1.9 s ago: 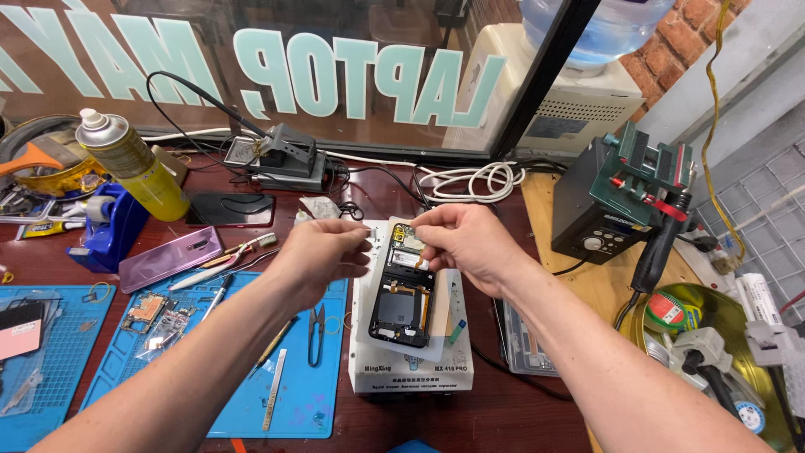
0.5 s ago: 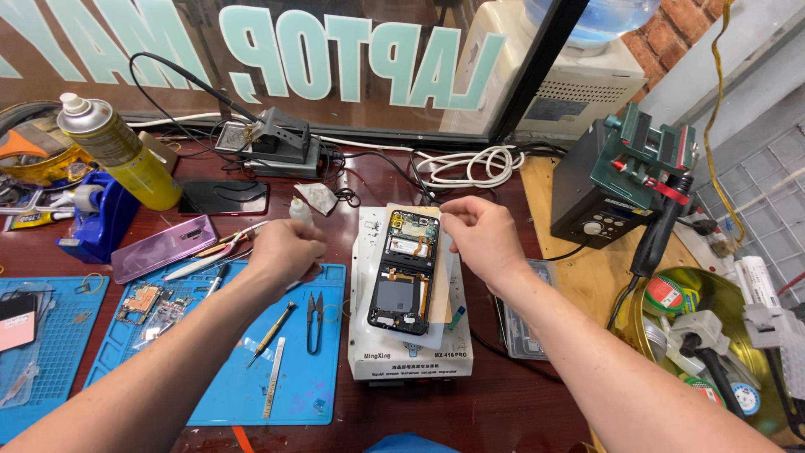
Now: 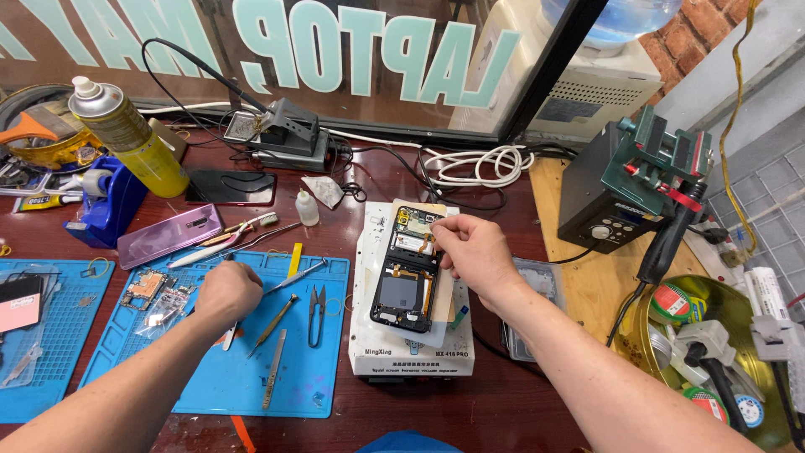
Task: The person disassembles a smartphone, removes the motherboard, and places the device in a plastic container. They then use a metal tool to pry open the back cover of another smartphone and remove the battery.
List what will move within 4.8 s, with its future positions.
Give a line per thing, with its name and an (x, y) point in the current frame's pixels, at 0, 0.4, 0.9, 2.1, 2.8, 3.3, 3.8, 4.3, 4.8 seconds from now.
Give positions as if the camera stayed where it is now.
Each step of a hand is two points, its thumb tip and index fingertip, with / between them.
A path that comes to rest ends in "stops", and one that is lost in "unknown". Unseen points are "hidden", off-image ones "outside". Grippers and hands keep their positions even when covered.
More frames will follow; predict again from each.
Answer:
curved metal tweezers: (230, 335) (230, 335) (230, 335) (230, 335) (230, 335) (234, 309) (457, 227) (476, 249) (473, 249)
clear plastic container: (535, 302) (535, 302) (535, 302) (544, 308) (566, 323) stops
left hand: (251, 292)/(261, 287) (257, 264)/(258, 244) (266, 261)/(267, 242) (289, 347)/(261, 347) (282, 376)/(268, 379) (246, 289)/(236, 288) (425, 212)/(412, 203) (445, 271)/(401, 214) (442, 274)/(398, 223)
right hand: (434, 230)/(429, 235) (453, 223)/(447, 232) (485, 287)/(482, 287) (502, 316)/(515, 293) (442, 186)/(443, 184) (429, 205)/(429, 208) (447, 220)/(440, 205) (459, 252)/(453, 240) (454, 253)/(449, 244)

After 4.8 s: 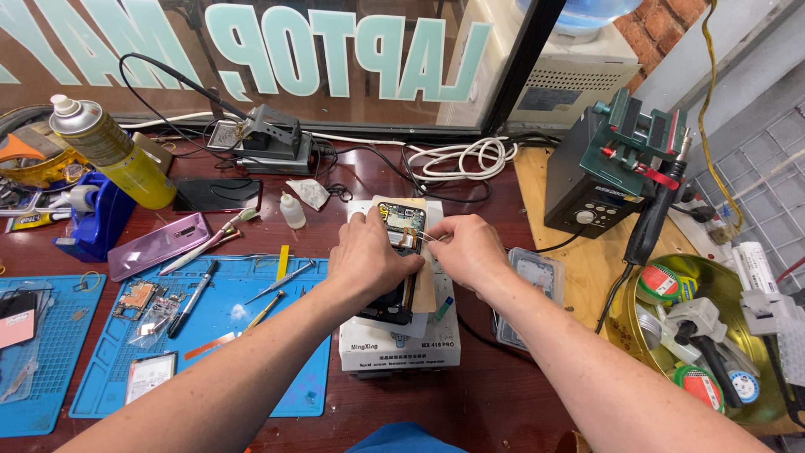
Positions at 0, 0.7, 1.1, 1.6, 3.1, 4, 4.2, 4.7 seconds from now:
small green phone motherboard: (402, 218) (402, 218) (402, 218) (402, 218) (403, 214) (413, 175) (415, 170) (413, 189)
curved metal tweezers: (431, 237) (396, 230) (393, 232) (399, 242) (412, 210) (488, 176) (448, 208) (470, 198)
left hand: (421, 266)/(377, 219) (421, 265)/(373, 212) (419, 260)/(374, 215) (419, 263)/(378, 221) (397, 220)/(373, 218) (397, 186)/(399, 184) (396, 186)/(413, 181) (392, 203)/(401, 197)
right hand: (432, 245)/(429, 236) (414, 242)/(415, 234) (413, 239)/(414, 230) (414, 243)/(418, 242) (420, 221)/(426, 203) (437, 189)/(439, 187) (433, 196)/(435, 182) (439, 175)/(445, 155)

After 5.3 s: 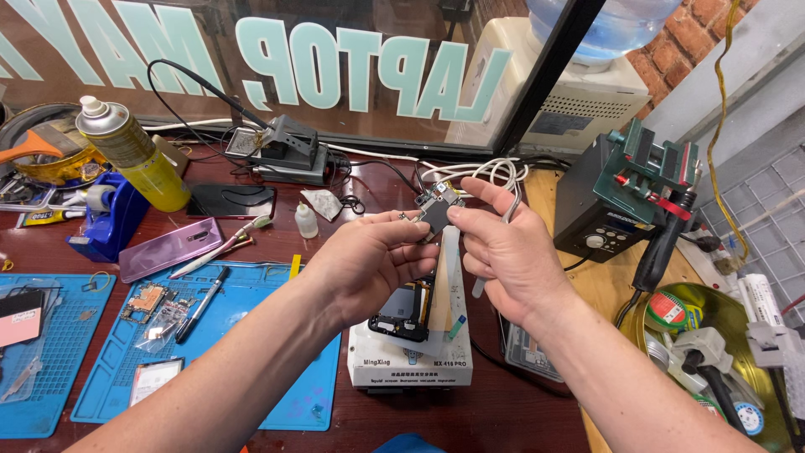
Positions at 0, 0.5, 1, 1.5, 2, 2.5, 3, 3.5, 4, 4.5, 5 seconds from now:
small green phone motherboard: (436, 210) (439, 207) (436, 221) (417, 224) (415, 239) (419, 258) (411, 232) (408, 238) (414, 232) (411, 213) (413, 216)
curved metal tweezers: (506, 224) (515, 220) (492, 223) (487, 221) (472, 219) (463, 235) (454, 212) (455, 212) (469, 208) (465, 210) (489, 207)
left hand: (420, 225)/(426, 219) (401, 214)/(418, 219) (421, 223)/(434, 229) (415, 236)/(411, 229) (421, 262)/(416, 253) (413, 279)/(414, 274) (410, 248)/(400, 242) (398, 245)/(396, 240) (403, 230)/(408, 228) (407, 225)/(407, 220) (399, 227)/(400, 214)
right hand: (458, 215)/(460, 187) (466, 207)/(474, 195) (451, 217)/(448, 207) (446, 219)/(451, 203) (430, 236)/(438, 217) (430, 257)/(433, 244) (421, 236)/(428, 226) (424, 225)/(424, 222) (428, 218)/(430, 206) (431, 216)/(430, 203) (445, 214)/(440, 186)

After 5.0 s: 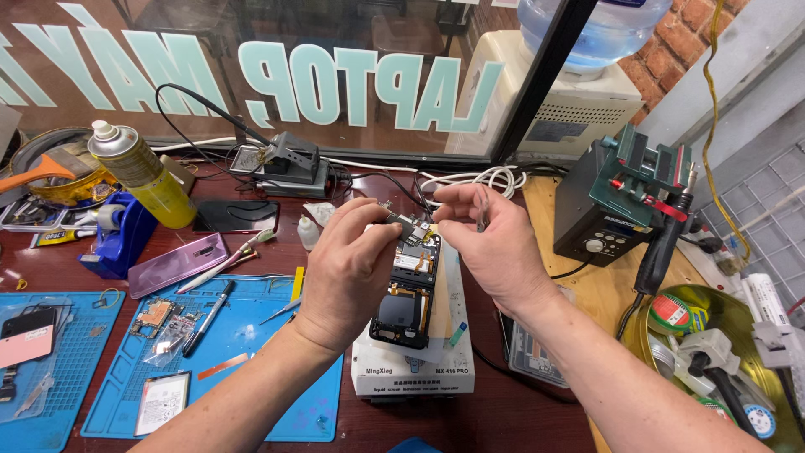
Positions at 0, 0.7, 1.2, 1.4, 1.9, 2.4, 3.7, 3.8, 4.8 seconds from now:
small green phone motherboard: (409, 228) (405, 233) (402, 251) (405, 254) (404, 249) (398, 246) (403, 239) (403, 239) (405, 245)
curved metal tweezers: (483, 216) (445, 238) (428, 251) (429, 255) (427, 247) (408, 249) (432, 224) (431, 224) (419, 228)
left hand: (395, 239)/(395, 226) (388, 250)/(396, 237) (389, 270)/(400, 255) (389, 273)/(398, 260) (388, 262)/(403, 248) (384, 257)/(398, 245) (383, 252)/(391, 242) (383, 251)/(391, 242) (390, 268)/(391, 264)
right hand: (440, 224)/(434, 198) (420, 246)/(418, 232) (416, 260)/(414, 251) (416, 265)/(413, 256) (416, 256)/(413, 250) (413, 255)/(414, 252) (418, 239)/(407, 210) (417, 239)/(406, 209) (413, 256)/(400, 239)

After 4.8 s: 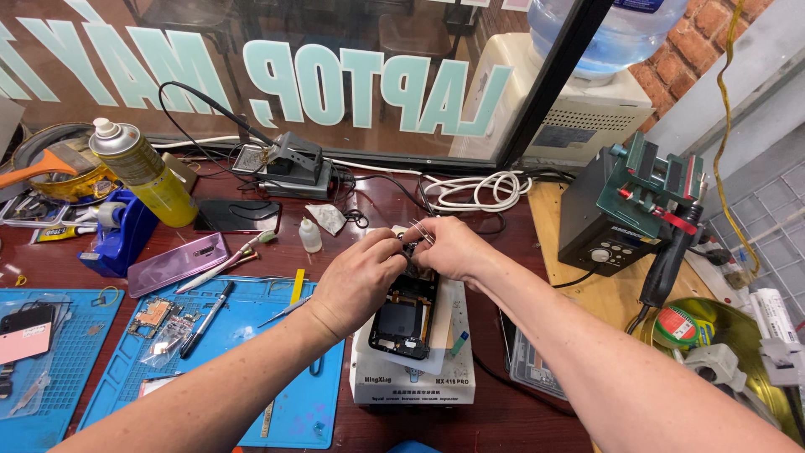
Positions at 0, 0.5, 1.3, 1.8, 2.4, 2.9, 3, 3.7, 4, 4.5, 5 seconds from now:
small green phone motherboard: (410, 252) (412, 246) (411, 247) (410, 244) (406, 246) (411, 247) (411, 248) (410, 228) (408, 229) (415, 232) (420, 231)
curved metal tweezers: (424, 234) (438, 227) (424, 241) (435, 233) (429, 233) (430, 229) (432, 229) (459, 223) (465, 234) (468, 237) (472, 234)
left hand: (394, 275)/(395, 272) (388, 262)/(395, 255) (386, 262)/(394, 251) (384, 260)/(394, 251) (381, 258)/(390, 247) (385, 256)/(395, 245) (387, 255)/(394, 244) (400, 227)/(394, 222) (396, 224)/(398, 228) (382, 223)/(393, 225) (387, 227)/(396, 233)
right hand: (417, 262)/(405, 244) (426, 244)/(416, 226) (417, 258)/(403, 236) (419, 256)/(407, 227) (419, 255)/(404, 225) (420, 253)/(403, 230) (423, 251)/(409, 232) (429, 235)/(425, 231) (437, 237)/(429, 230) (443, 235)/(436, 235) (446, 236)/(443, 233)

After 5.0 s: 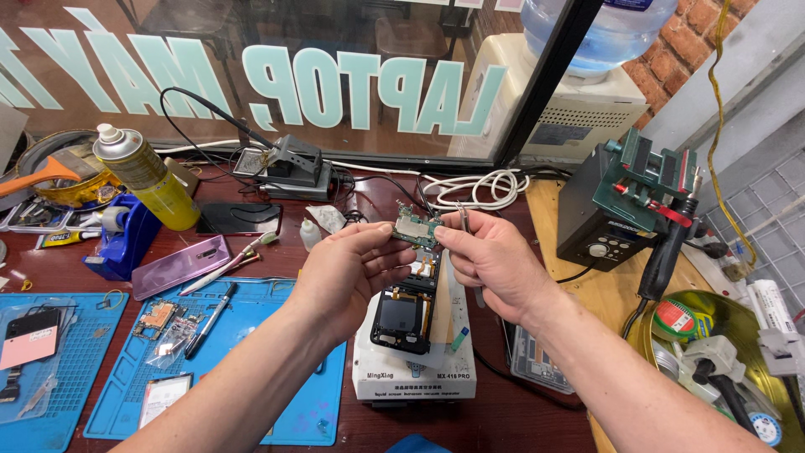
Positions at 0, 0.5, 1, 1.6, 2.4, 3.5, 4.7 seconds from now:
curved metal tweezers: (467, 229) (468, 235) (464, 235) (463, 231) (463, 233) (479, 233) (436, 258)
left hand: (384, 224)/(393, 230) (379, 229)/(389, 214) (382, 233)/(390, 215) (377, 236)/(391, 243) (405, 238)/(408, 242) (413, 254)/(396, 206) (376, 204)/(405, 203)
right hand: (442, 232)/(439, 229) (438, 242)/(431, 215) (434, 245)/(427, 224) (438, 232)/(433, 234) (439, 236)/(435, 238) (449, 238)/(441, 211) (432, 264)/(423, 246)

